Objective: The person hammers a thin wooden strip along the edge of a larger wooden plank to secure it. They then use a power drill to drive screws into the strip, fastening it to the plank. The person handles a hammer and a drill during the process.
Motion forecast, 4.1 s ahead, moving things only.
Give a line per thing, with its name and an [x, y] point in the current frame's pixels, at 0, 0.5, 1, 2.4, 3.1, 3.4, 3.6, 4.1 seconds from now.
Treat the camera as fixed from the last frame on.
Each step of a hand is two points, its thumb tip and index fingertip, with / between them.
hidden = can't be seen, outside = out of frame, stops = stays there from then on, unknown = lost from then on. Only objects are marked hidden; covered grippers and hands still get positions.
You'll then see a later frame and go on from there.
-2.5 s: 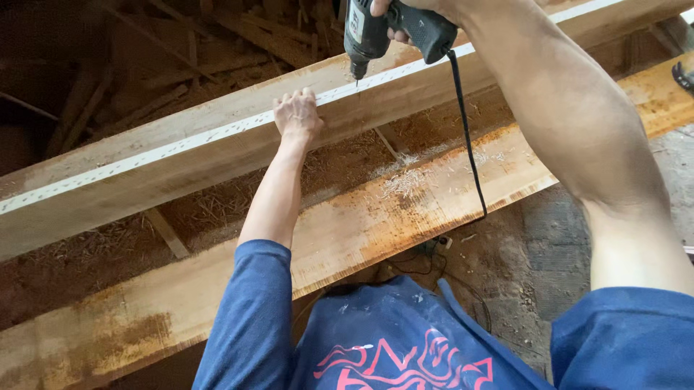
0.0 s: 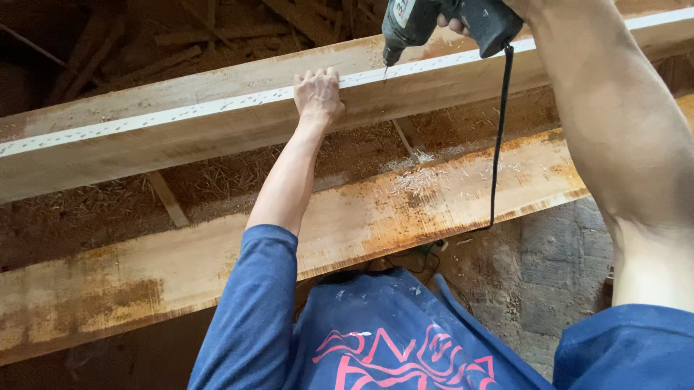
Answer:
dark corded power drill: hidden outside outside [414, 26] stops
left hand: [326, 96]/[327, 82] [338, 88]/[337, 86] [342, 86]/[342, 89] [352, 94]/[342, 88] [343, 81]/[341, 87] stops

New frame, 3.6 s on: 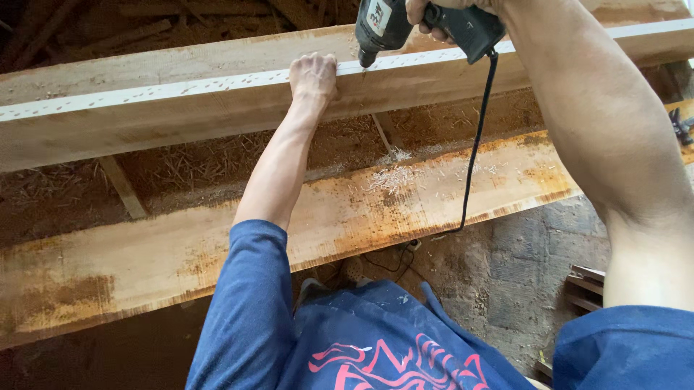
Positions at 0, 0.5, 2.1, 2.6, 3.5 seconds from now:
dark corded power drill: [389, 12] [390, 12] [400, 79] [248, 134] outside
left hand: [322, 73]/[322, 74] [324, 72]/[321, 74] [288, 132]/[294, 108] [225, 248]/[217, 233] [44, 371]/[34, 364]
right hand: [412, 7]/[416, 14] [413, 15]/[418, 20] [431, 87]/[408, 68] [302, 141]/[261, 131] outside

